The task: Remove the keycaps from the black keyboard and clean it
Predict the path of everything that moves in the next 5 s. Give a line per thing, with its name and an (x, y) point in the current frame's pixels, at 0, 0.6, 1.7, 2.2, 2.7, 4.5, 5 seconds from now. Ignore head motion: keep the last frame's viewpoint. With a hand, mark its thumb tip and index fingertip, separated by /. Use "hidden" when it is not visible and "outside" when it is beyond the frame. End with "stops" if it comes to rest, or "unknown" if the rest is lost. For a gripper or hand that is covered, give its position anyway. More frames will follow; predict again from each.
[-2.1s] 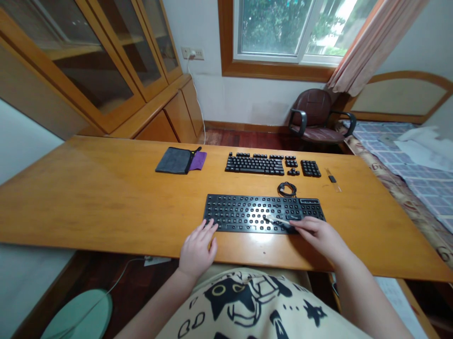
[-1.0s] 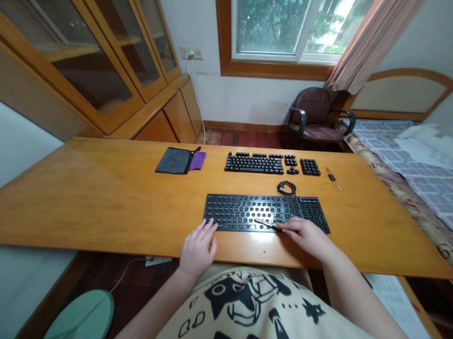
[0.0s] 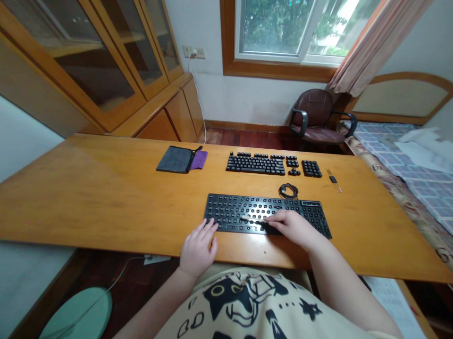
cream toothbrush with dark bristles: (258, 221) (260, 218) (256, 229) (279, 236) (370, 244) (327, 230) (332, 223)
right hand: (268, 222)/(261, 221) (271, 220)/(263, 217) (268, 234)/(260, 233) (292, 240)/(283, 237) (381, 250)/(374, 249) (354, 239)/(343, 234) (351, 229)/(342, 226)

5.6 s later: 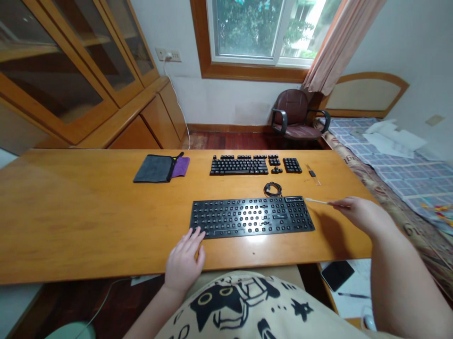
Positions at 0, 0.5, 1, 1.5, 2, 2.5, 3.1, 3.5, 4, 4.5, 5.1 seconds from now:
cream toothbrush with dark bristles: (323, 202) (321, 200) (295, 200) (294, 207) (294, 209) (288, 207) (301, 197) (285, 218) (316, 215) (310, 210) (321, 231)
right hand: (329, 206)/(325, 205) (331, 206)/(326, 206) (307, 205)/(301, 203) (311, 207)/(304, 206) (306, 213)/(299, 210) (301, 207)/(295, 205) (309, 205)/(304, 202) (296, 213)/(290, 211) (325, 215)/(329, 221) (322, 220)/(314, 212) (333, 238)/(321, 232)

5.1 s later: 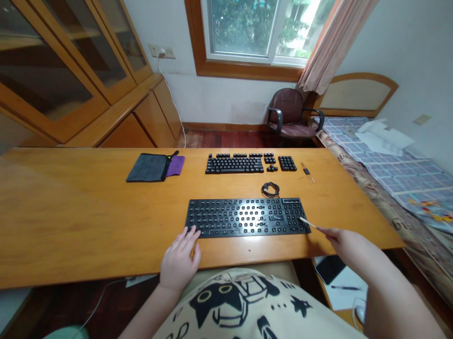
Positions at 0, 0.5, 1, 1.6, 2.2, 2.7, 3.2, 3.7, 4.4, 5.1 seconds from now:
cream toothbrush with dark bristles: (315, 227) (306, 214) (326, 247) (304, 217) (311, 238) (298, 214) (318, 239) (296, 226) (240, 224) (224, 215)
left hand: (197, 246)/(200, 233) (211, 241)/(212, 226) unknown
right hand: (326, 234)/(315, 228) (318, 224)/(308, 215) (337, 254)/(326, 249) (307, 224)/(308, 225) (311, 243)/(319, 255) (299, 217)/(300, 227) (319, 240)/(329, 252) (300, 229)/(302, 241) (244, 228)/(242, 225) (260, 221)/(258, 218)

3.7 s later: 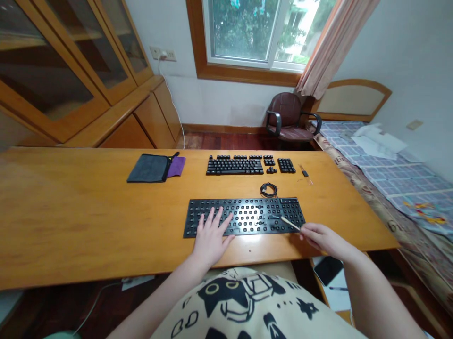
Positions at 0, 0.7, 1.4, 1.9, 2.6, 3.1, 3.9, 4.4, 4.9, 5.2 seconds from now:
cream toothbrush with dark bristles: (296, 227) (241, 224) (226, 216) (198, 218) (226, 224) (159, 232) (171, 230) (199, 219) (179, 215) (185, 217)
left hand: (233, 235)/(233, 214) (232, 238)/(235, 240) (219, 216)/(216, 223) (190, 219)/(188, 227) (220, 225)/(215, 232) (148, 235)/(146, 246) (159, 235)/(156, 247) (192, 225)/(189, 234) (170, 225)/(168, 236) (177, 222)/(173, 234)
right hand: (300, 230)/(302, 242) (246, 228)/(243, 226) (260, 222)/(258, 219) stops

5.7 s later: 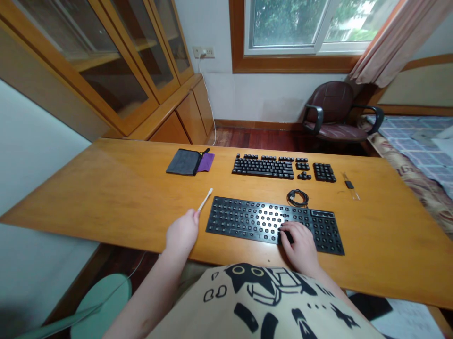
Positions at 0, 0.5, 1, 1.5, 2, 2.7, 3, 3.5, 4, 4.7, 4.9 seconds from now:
cream toothbrush with dark bristles: (202, 205) (229, 210) (215, 202) (258, 210) (234, 214) (217, 214) (200, 211) (209, 236) (211, 231) (166, 226) (200, 222)
left hand: (199, 213)/(195, 222) (223, 216)/(219, 223) (211, 209)/(207, 217) (254, 214)/(247, 218) (229, 216)/(223, 226) (209, 219)/(205, 228) (194, 219)/(193, 222) (199, 238)/(194, 246) (200, 236)/(198, 244) (161, 228)/(159, 237) (190, 229)/(187, 239)

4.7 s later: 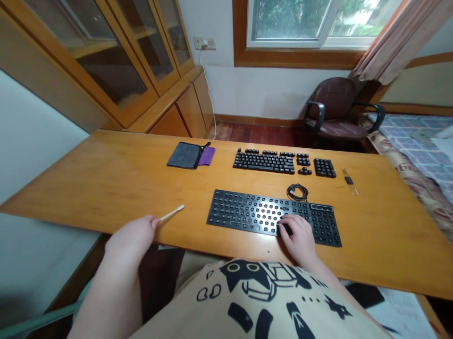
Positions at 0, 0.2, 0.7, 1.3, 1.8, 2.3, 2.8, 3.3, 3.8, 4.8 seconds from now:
cream toothbrush with dark bristles: (166, 217) (201, 214) (190, 214) (176, 215) (190, 220) (224, 229) (188, 215) (202, 217) (208, 213) (188, 196)
left hand: (162, 218)/(160, 228) (190, 220)/(188, 230) unknown

